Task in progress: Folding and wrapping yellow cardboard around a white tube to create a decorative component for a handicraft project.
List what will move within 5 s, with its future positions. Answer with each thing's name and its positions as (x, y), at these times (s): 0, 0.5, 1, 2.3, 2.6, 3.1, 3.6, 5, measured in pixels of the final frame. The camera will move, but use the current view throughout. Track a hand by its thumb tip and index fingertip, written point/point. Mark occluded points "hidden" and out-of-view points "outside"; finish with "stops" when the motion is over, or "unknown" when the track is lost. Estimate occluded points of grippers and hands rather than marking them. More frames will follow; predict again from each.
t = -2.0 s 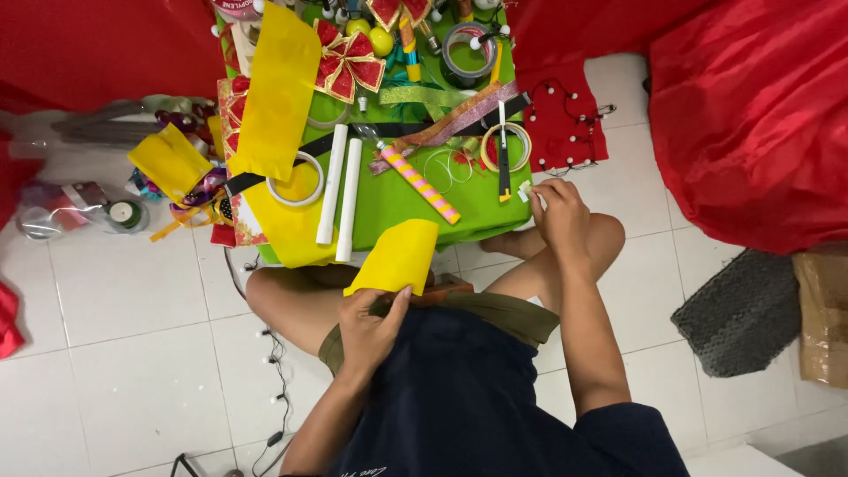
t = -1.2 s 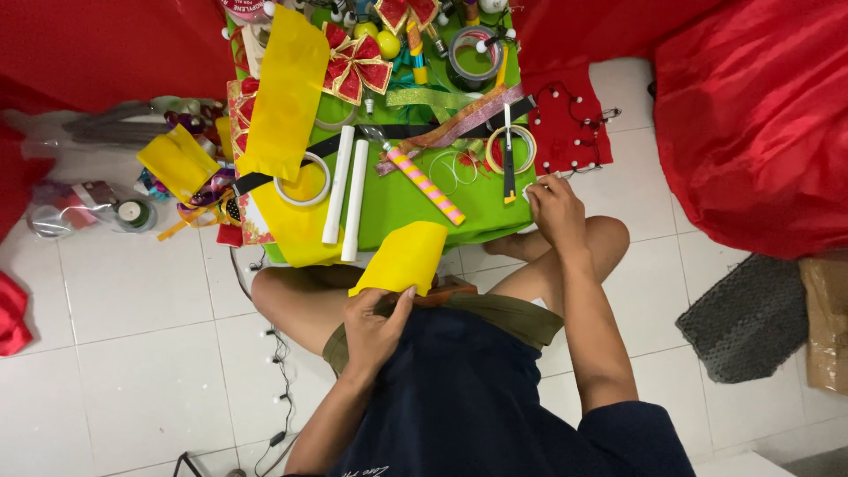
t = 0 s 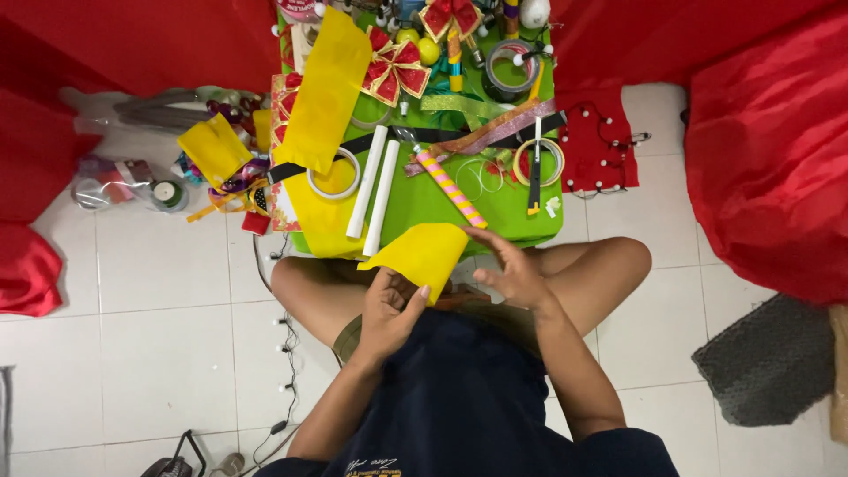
yellow cardboard sheet: (424, 257) (430, 246) (405, 270) (388, 270) (408, 275) (427, 283) (415, 266) (423, 263)
left hand: (428, 286)/(421, 260) (378, 278)/(418, 243) (400, 287)/(399, 234) (394, 291)/(400, 238) (401, 278)/(421, 251) (399, 290)/(419, 259) (433, 291)/(420, 277) (436, 289)/(429, 275)
right hand: (472, 274)/(466, 229) (427, 285)/(420, 279) (434, 316)/(434, 286) (464, 280)/(468, 246) (461, 299)/(451, 269) (469, 280)/(482, 280) (458, 283)/(462, 279) (465, 272)/(463, 276)

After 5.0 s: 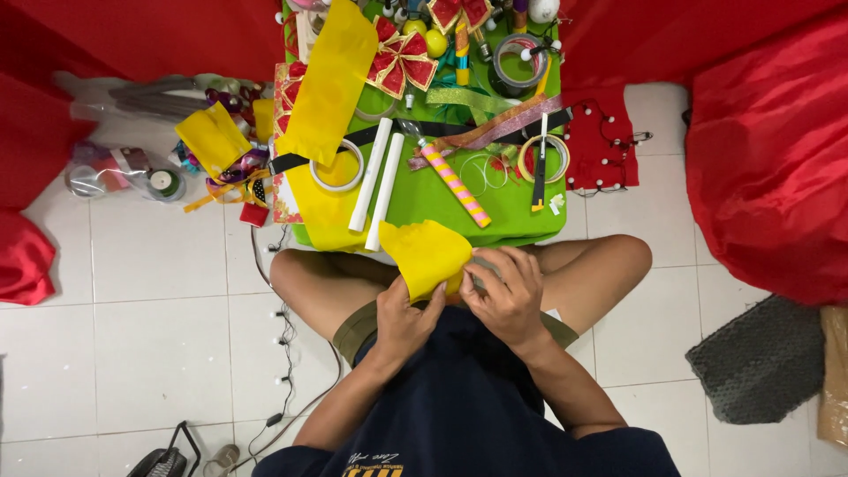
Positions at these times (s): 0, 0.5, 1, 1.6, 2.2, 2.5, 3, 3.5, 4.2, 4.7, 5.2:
yellow cardboard sheet: (428, 257) (425, 262) (430, 259) (435, 258) (424, 251) (421, 257) (423, 254) (424, 256) (428, 258) (461, 265) (479, 271)
left hand: (440, 283)/(434, 269) (438, 280)/(428, 273) (444, 284)/(437, 270) (440, 288)/(434, 268) (430, 279)/(425, 265) (429, 278)/(424, 265) (431, 278)/(426, 268) (431, 278)/(426, 269) (435, 279)/(430, 269) (459, 300)/(453, 275) (412, 278)/(422, 280)
right hand: (470, 267)/(469, 271) (461, 274)/(463, 268) (473, 262)/(472, 264) (542, 218)/(544, 221) (565, 200)/(567, 202) (563, 202)/(562, 206) (560, 202)/(556, 206) (569, 215)/(555, 202) (569, 208)/(571, 196) (498, 256)/(463, 260) (552, 290)/(525, 277)

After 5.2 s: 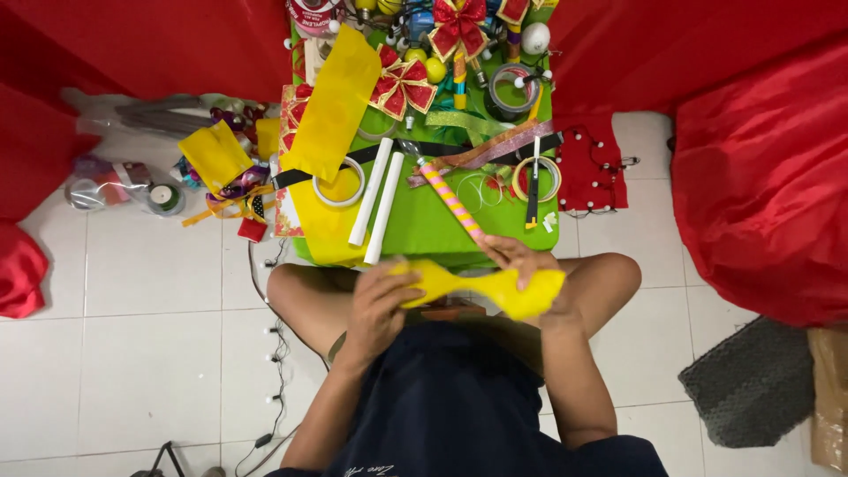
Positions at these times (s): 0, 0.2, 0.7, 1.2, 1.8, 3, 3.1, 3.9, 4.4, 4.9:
yellow cardboard sheet: (477, 285) (449, 293) (426, 270) (405, 252) (467, 265) (438, 280) (438, 285) (445, 318) (444, 317) (419, 289)
left hand: (412, 292)/(422, 294) (389, 283)/(410, 290) (369, 266)/(378, 272) (347, 258)/(306, 235) (447, 295)/(440, 282) (431, 302)/(435, 300) (431, 304)/(435, 299) (439, 309)/(434, 300) stops
right hand: (548, 304)/(522, 291) (533, 333)/(523, 342) (504, 253)/(479, 245) (469, 263)/(461, 249) (480, 274)/(477, 251) (456, 299)/(450, 287) (452, 305)/(442, 288) (446, 308)/(437, 302) (444, 309)/(441, 303) (444, 296)/(447, 296)

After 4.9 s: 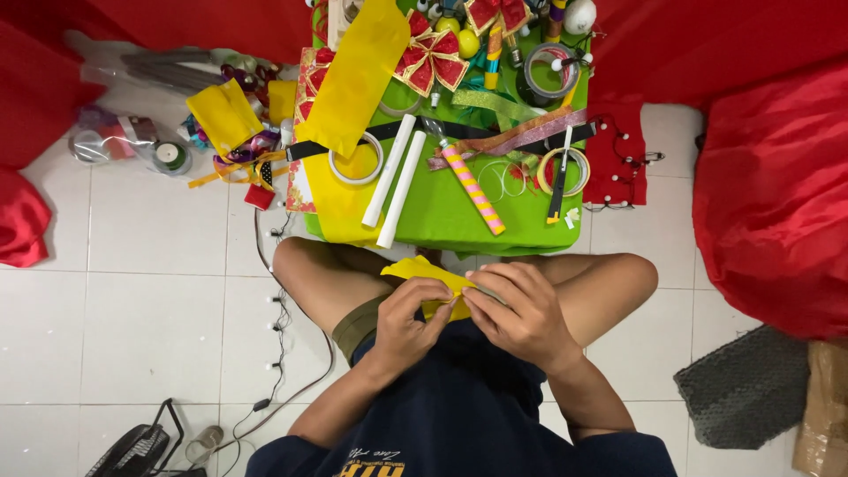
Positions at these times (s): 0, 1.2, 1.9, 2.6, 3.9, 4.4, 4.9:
yellow cardboard sheet: (435, 282) (456, 268) (455, 275) (457, 271) (460, 278) (457, 311) (495, 238)
left hand: (453, 297)/(451, 298) (457, 298)/(457, 294) (439, 283)/(438, 284) (441, 279)/(438, 277) (444, 283)/(440, 281) (457, 299)/(450, 294) (419, 261)/(421, 249)
right hand: (461, 293)/(464, 293) (473, 280)/(476, 283) (581, 221)/(582, 220) (572, 214)/(570, 216) (583, 219)/(586, 205) (501, 262)/(442, 268) (554, 226)/(543, 209)

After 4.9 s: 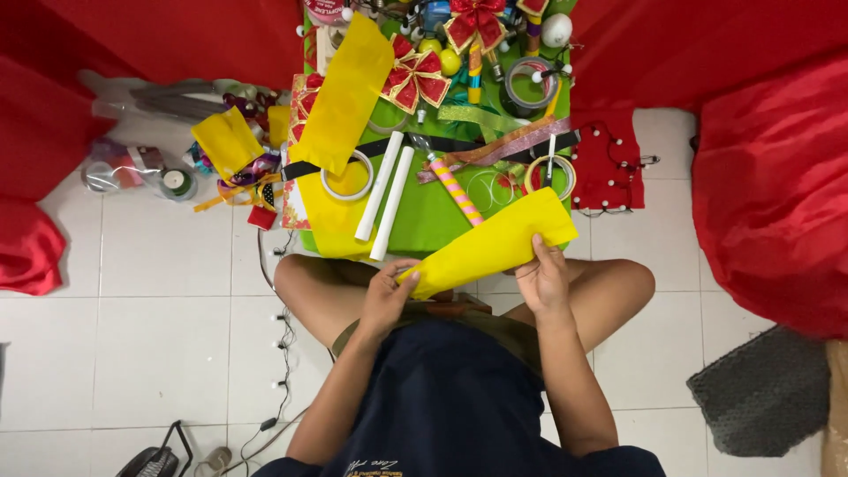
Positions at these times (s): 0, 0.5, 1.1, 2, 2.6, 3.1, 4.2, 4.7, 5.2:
yellow cardboard sheet: (488, 246) (458, 216) (423, 215) (430, 195) (430, 195) (430, 210) (427, 194) (435, 192) (416, 194)
white tube: (392, 203) (392, 203) (392, 203) (392, 203) (393, 200) (398, 211) (496, 216) (495, 220) (476, 227)
left hand: (414, 272)/(415, 260) (401, 273)/(398, 261) (383, 281)/(379, 269) (373, 260)/(358, 257) (374, 254)/(379, 253) (389, 266)/(392, 256) (470, 283)/(470, 263) (435, 210)/(404, 173) (409, 204)/(379, 169)
right hand: (542, 232)/(530, 216) (491, 181)/(486, 173) (440, 177)/(447, 179) (444, 207)/(447, 199) (441, 270)/(451, 260) (435, 272)/(434, 264) (471, 244)/(460, 241) (481, 255)/(478, 248) (481, 256)/(468, 250)

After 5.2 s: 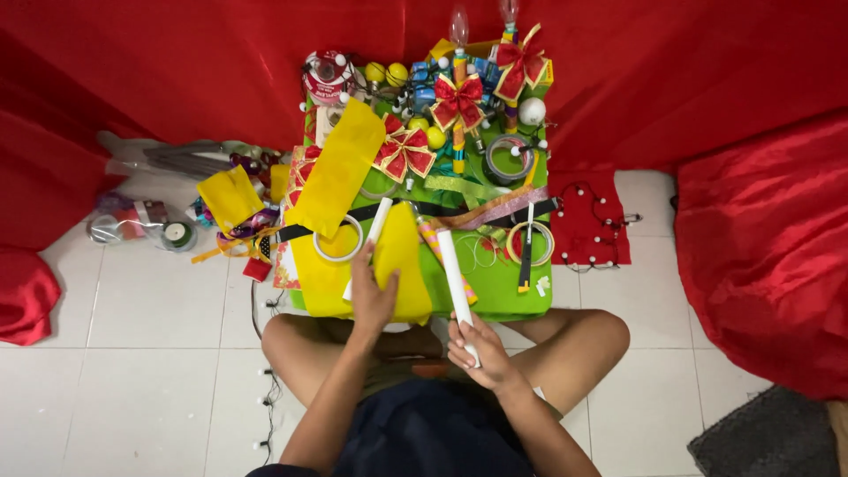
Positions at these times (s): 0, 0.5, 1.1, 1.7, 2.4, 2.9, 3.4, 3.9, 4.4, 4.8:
yellow cardboard sheet: (401, 262) (392, 267) (435, 281) (437, 336) (411, 321) (414, 323) (415, 316) (413, 323) (418, 317) (432, 306)
white tube: (457, 294) (450, 302) (511, 289) (487, 294) (439, 312) (400, 324) (393, 330) (379, 329) (381, 324) (400, 317)
left hand: (394, 271)/(367, 239) (386, 273)/(388, 263) (433, 310)/(425, 293) (409, 308)/(424, 308) (411, 321)/(422, 308) (387, 321)/(423, 305) (404, 330)/(414, 313) (369, 317)/(391, 296) (377, 316)/(386, 290) (385, 311)/(385, 285)
right hand: (461, 323)/(450, 317) (471, 317)/(433, 320) (472, 323)/(482, 313) (465, 342)/(475, 326) (442, 359)/(454, 318) (419, 354)/(419, 328) (417, 366)/(423, 329) (451, 323)/(432, 315) (455, 331)/(446, 316) (458, 336)/(458, 309)

